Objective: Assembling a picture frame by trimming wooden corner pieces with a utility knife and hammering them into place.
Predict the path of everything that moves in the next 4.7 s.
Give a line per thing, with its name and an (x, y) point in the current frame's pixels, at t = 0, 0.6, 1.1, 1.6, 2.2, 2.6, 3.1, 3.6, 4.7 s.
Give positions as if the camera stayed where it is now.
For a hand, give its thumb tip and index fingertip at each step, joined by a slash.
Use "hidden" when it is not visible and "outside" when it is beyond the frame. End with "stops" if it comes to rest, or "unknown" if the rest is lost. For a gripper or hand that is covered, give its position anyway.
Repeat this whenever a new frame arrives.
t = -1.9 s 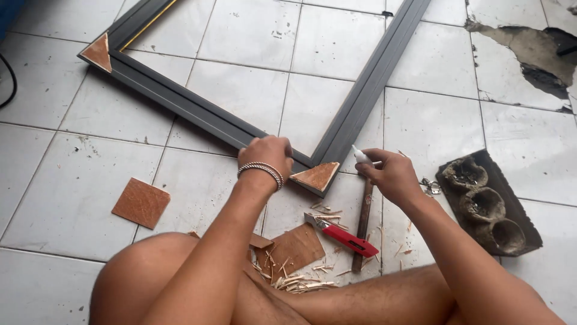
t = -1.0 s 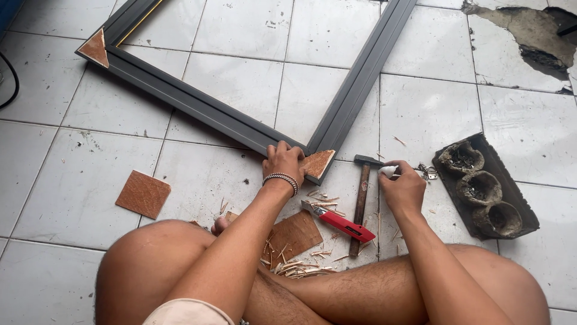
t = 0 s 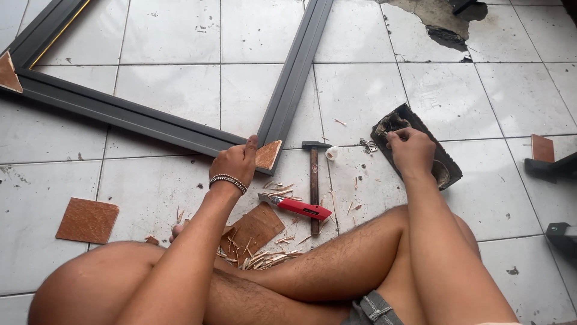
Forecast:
larger brown plywood piece: (253, 231) (253, 231) (253, 231) (253, 231) (253, 231) (253, 231) (258, 231) (262, 206) (270, 188)
red utility knife: (298, 207) (298, 207) (298, 207) (298, 207) (298, 207) (298, 207) (294, 221) (298, 237) (298, 237)
left hand: (252, 135)/(250, 171) (263, 195)/(262, 145) (243, 170)/(247, 141) (234, 167)/(238, 138) (227, 172)/(228, 149) (232, 173)/(230, 160) (249, 222)/(237, 200) (251, 208)/(252, 198) (241, 172)/(242, 133)
right hand: (393, 134)/(393, 137) (368, 155)/(366, 150) (369, 130)/(373, 127) (295, 155)/(294, 145) (277, 137)/(267, 133) (276, 162)/(271, 156) (286, 193)/(289, 193) (297, 187)/(291, 190) (291, 166)/(296, 171)

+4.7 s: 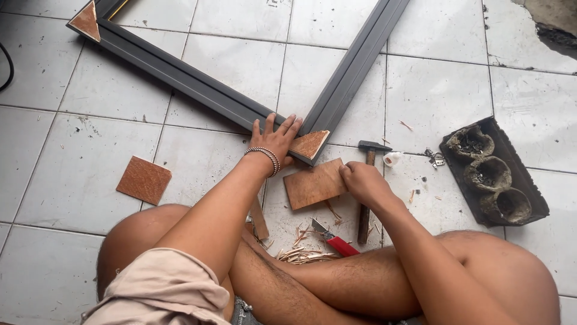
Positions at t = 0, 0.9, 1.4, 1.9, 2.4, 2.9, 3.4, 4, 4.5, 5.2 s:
larger brown plywood piece: (316, 184) (305, 167) (299, 171) (299, 171) (299, 171) (299, 171) (299, 171) (303, 168) (300, 166) (298, 170)
left hand: (290, 162)/(298, 122) (280, 157)/(293, 122) (280, 153)/(289, 126) (279, 174)/(289, 139) (280, 181)/(286, 146) (283, 182)/(287, 145) (281, 177)/(291, 137) (280, 156)/(294, 122) (279, 153)/(294, 119) (285, 162)/(294, 128)
right hand: (344, 166)/(346, 171) (338, 145)/(340, 144) (326, 142)/(325, 139) (310, 155)/(309, 146) (308, 162)/(306, 155) (308, 161)/(306, 153) (313, 155)/(311, 150) (324, 181)/(326, 178) (320, 174)/(323, 176) (313, 156)/(311, 152)

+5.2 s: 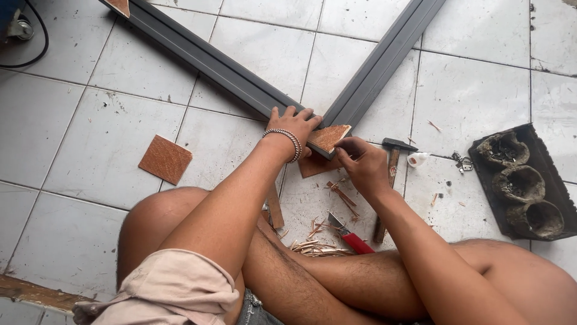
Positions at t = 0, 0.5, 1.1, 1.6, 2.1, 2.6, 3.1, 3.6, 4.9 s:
hammer with wooden handle: (391, 176) (391, 176) (391, 176) (391, 191) (371, 185) (353, 206) (349, 186) (344, 191) (359, 181)
left hand: (307, 154)/(318, 119) (306, 158)/(321, 120) (306, 159)/(322, 120) (300, 165)/(312, 141) (328, 205)/(333, 167) (322, 197)/(329, 163) (315, 195)/(331, 164) stops
right hand: (337, 150)/(335, 145) (331, 154)/(331, 149) (332, 153)/(332, 146) (372, 182)/(385, 162) (367, 185)/(372, 163) (354, 194)/(348, 160) (354, 184)/(349, 151) (351, 187)/(342, 158) (361, 183)/(365, 151)

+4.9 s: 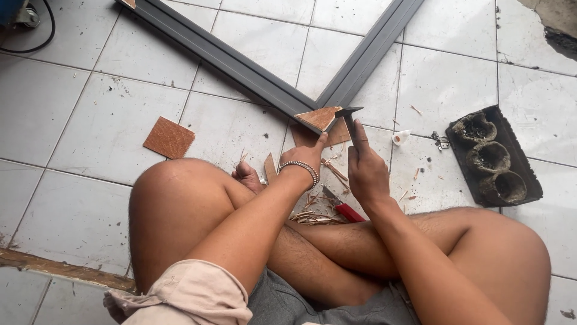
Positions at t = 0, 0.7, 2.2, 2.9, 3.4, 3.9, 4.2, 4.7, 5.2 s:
hammer with wooden handle: (352, 132) (336, 139) (344, 135) (345, 129) (346, 130) (337, 135) (340, 133) (365, 154) (361, 165)
left hand: (310, 167)/(324, 138) (312, 163)/(322, 141) (319, 118)/(276, 71) (318, 119)/(273, 73) (318, 118)/(273, 75) (318, 121)/(273, 77) (316, 122)/(273, 77) (315, 99)/(311, 100) (275, 60)/(288, 90)
right hand: (353, 150)/(356, 121) (342, 155)/(334, 128) (349, 155)/(345, 131) (350, 151)/(346, 122) (349, 151)/(345, 125) (343, 156)/(337, 125) (346, 153)/(339, 123) (360, 156)/(370, 148) (289, 162)/(298, 160)

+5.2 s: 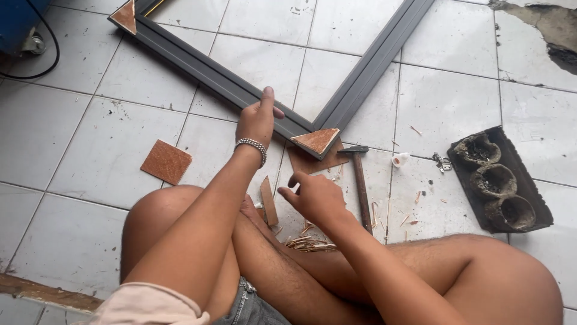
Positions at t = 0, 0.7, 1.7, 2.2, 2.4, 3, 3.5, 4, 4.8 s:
dark gray picture frame: (337, 109) (337, 111) (339, 116) (333, 122) (331, 123) (342, 107) stops
narrow wooden strip: (269, 202) (322, 58) (307, 116) (307, 120) (306, 117) (311, 114) stops
left hand: (267, 90)/(282, 118) (281, 138)/(296, 114) (276, 134)/(293, 107) (272, 134)/(289, 110) (272, 134)/(290, 110) (321, 186)/(331, 152) (333, 129)/(315, 143) (323, 185)/(322, 179) (324, 190)/(325, 172)
right hand: (284, 191)/(294, 187) (339, 74)/(339, 59) (312, 115)/(303, 122) (310, 113)/(302, 123) (315, 108)/(300, 118) (472, 146)/(467, 154) (436, 189)/(431, 179) (440, 180)/(445, 174) (435, 154)/(441, 156)

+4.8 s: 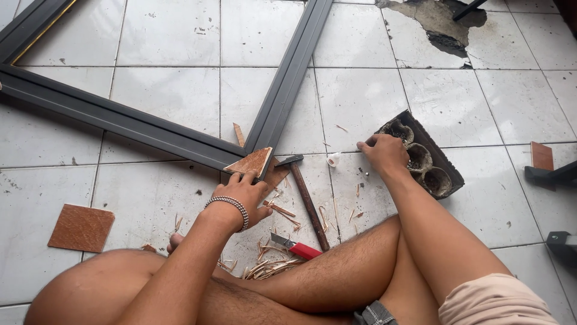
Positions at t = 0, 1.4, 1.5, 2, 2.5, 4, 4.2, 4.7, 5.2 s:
hammer with wooden handle: (307, 198) (307, 198) (307, 198) (307, 198) (307, 198) (273, 147) (269, 154) (271, 146) (257, 159)
left hand: (268, 210)/(265, 190) (272, 207)/(267, 186) (272, 208)/(268, 187) (273, 207)/(266, 186) (272, 205)/(267, 185) (272, 208)/(263, 199) (275, 214)/(265, 197) stops
right hand: (361, 146)/(367, 147) (250, 144)/(237, 141) (250, 144)/(238, 139) (249, 147)/(238, 128) (263, 144)/(261, 127) (290, 181)/(280, 152) (288, 185)/(273, 158) (283, 173)/(286, 169) (276, 190)/(260, 162)

